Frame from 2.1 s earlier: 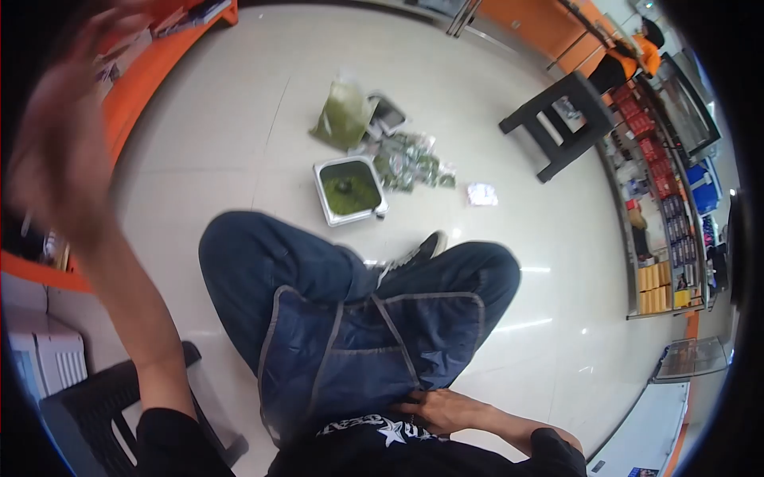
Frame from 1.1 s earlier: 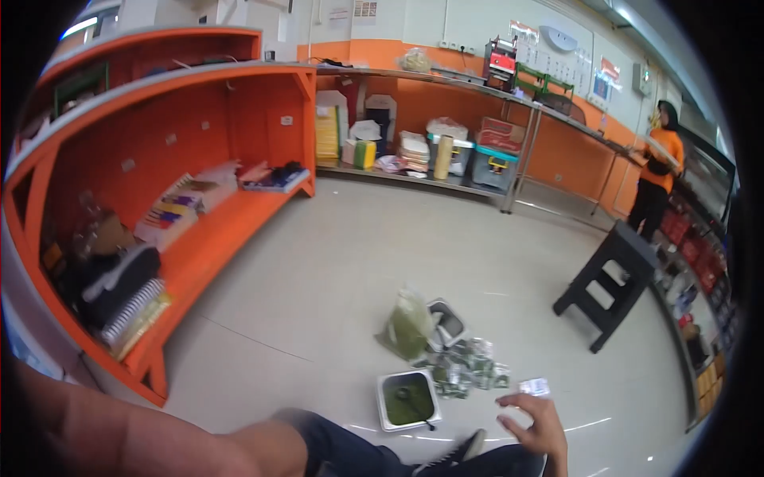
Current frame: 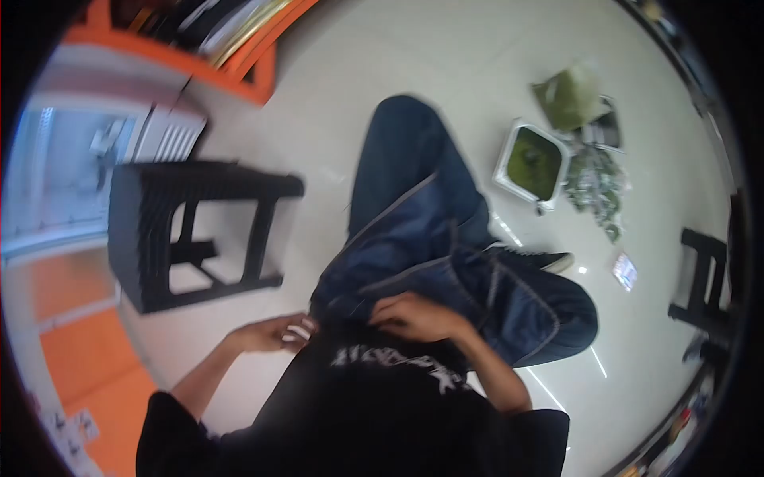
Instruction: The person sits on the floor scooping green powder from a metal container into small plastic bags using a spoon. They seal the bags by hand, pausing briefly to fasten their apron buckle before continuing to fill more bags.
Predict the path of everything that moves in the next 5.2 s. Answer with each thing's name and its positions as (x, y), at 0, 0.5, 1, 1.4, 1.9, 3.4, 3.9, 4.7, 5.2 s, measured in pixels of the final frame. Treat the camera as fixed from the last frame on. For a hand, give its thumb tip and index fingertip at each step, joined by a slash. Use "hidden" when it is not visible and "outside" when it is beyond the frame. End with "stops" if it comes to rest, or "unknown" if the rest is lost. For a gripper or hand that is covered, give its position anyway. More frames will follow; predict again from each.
left hand: (301, 350)/(317, 330) (306, 380)/(304, 387) (328, 356)/(331, 341) (331, 350)/(331, 337) (334, 352)/(339, 334) (330, 355)/(338, 338) (329, 352)/(338, 339) (332, 338)/(337, 339) (337, 339)/(339, 342)
right hand: (384, 329)/(372, 324) (401, 352)/(382, 340) (367, 339)/(348, 339) (360, 341)/(368, 339) (358, 342)/(361, 339) (360, 347)/(363, 346) (362, 347)/(361, 345) (366, 350)/(355, 343) (370, 354)/(363, 344)

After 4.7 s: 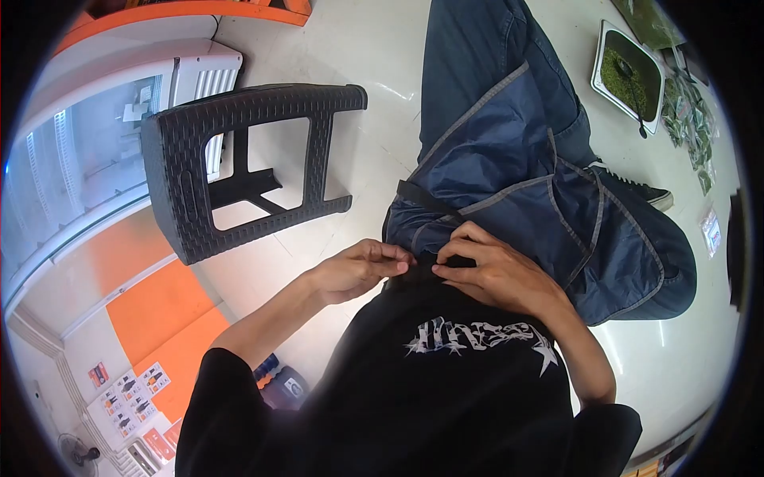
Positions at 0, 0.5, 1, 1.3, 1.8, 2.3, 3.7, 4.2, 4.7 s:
left hand: (407, 267)/(413, 268) (413, 268)/(416, 271) (401, 296)/(406, 270) (396, 293)/(398, 270) (393, 304)/(396, 278) (400, 300)/(404, 275) (401, 284)/(414, 265) (410, 287)/(421, 268) (398, 274)/(416, 260)
right hand: (449, 284)/(436, 274) (454, 289)/(446, 276) (439, 288)/(426, 268) (433, 277)/(430, 270) (405, 300)/(406, 276) (413, 295)/(419, 271) (418, 277)/(427, 260) (434, 280)/(446, 268) (553, 279)/(551, 267)

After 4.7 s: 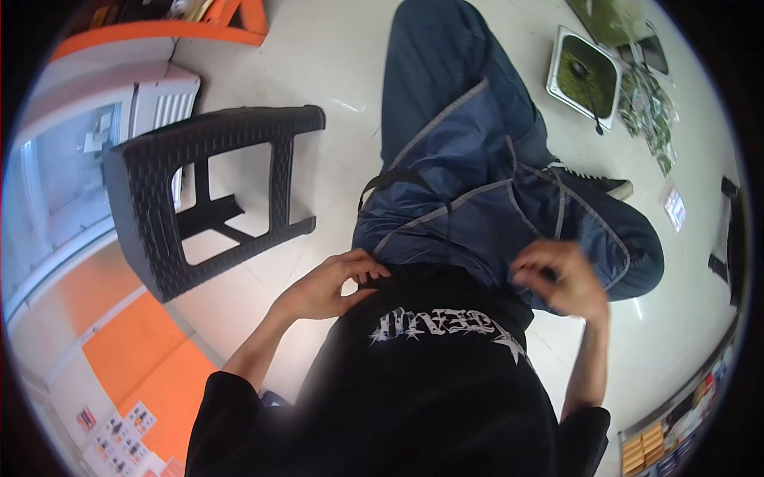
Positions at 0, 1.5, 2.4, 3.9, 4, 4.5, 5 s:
left hand: (374, 292)/(389, 277) (351, 328)/(363, 310) (366, 320)/(363, 303) (358, 325)/(360, 308) (361, 329)/(365, 308) (363, 328)/(362, 304) (372, 324)/(359, 297)
right hand: (523, 279)/(520, 269) (473, 306)/(461, 287) (374, 321)/(370, 298) (368, 322)/(366, 300) stops

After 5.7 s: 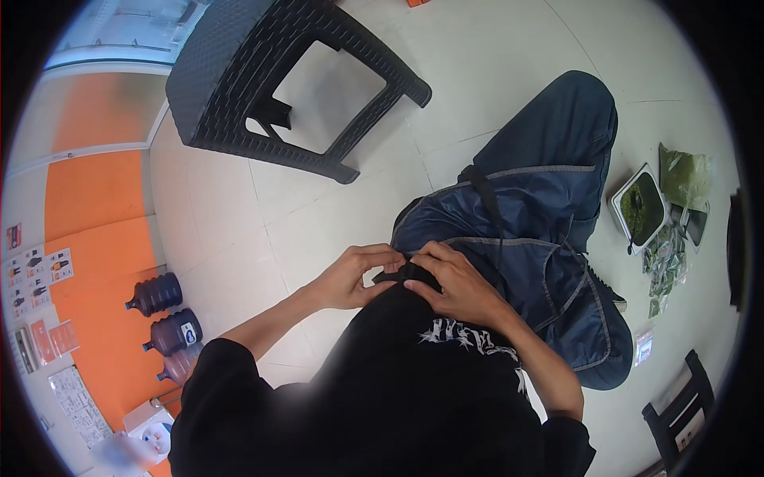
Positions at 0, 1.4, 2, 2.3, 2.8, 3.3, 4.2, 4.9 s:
left hand: (393, 288)/(403, 265) (569, 276)/(581, 274) (505, 330)/(516, 321) (575, 301)/(588, 303) (661, 161)/(659, 151) (652, 192)/(651, 184) (666, 205)/(662, 182) (667, 202)/(659, 185)
right hand: (408, 285)/(409, 266) (515, 395)/(495, 395) (492, 375)/(474, 361) (516, 356)/(493, 362) (659, 254)/(661, 260) (690, 328)/(689, 330) (649, 338)/(648, 341) (644, 339)/(644, 343)

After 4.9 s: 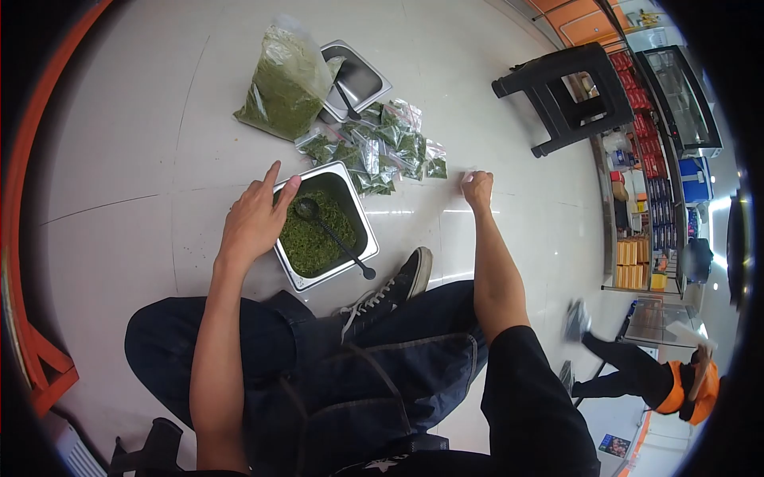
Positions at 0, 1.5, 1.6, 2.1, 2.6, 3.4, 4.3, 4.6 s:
small clear plastic bag: hidden hidden (477, 178) (371, 202) (349, 205) (341, 226) (346, 228) (340, 223)
pack of small plastic bags with white label: (469, 182) (471, 195) (472, 194) (487, 201) stops
left hand: (296, 179)/(273, 168) (298, 179)/(273, 177) (296, 181)/(273, 177) (352, 229)/(368, 210) (331, 214)/(333, 208) (340, 228)/(337, 220) (347, 232)/(344, 224) (340, 225)/(342, 236)
right hand: (466, 180)/(470, 178) (473, 178)/(478, 182) (477, 167)/(480, 171) (400, 194)/(398, 182) (373, 208)/(387, 180) (354, 241)/(349, 224) (362, 242)/(354, 225) (353, 244)/(362, 229)

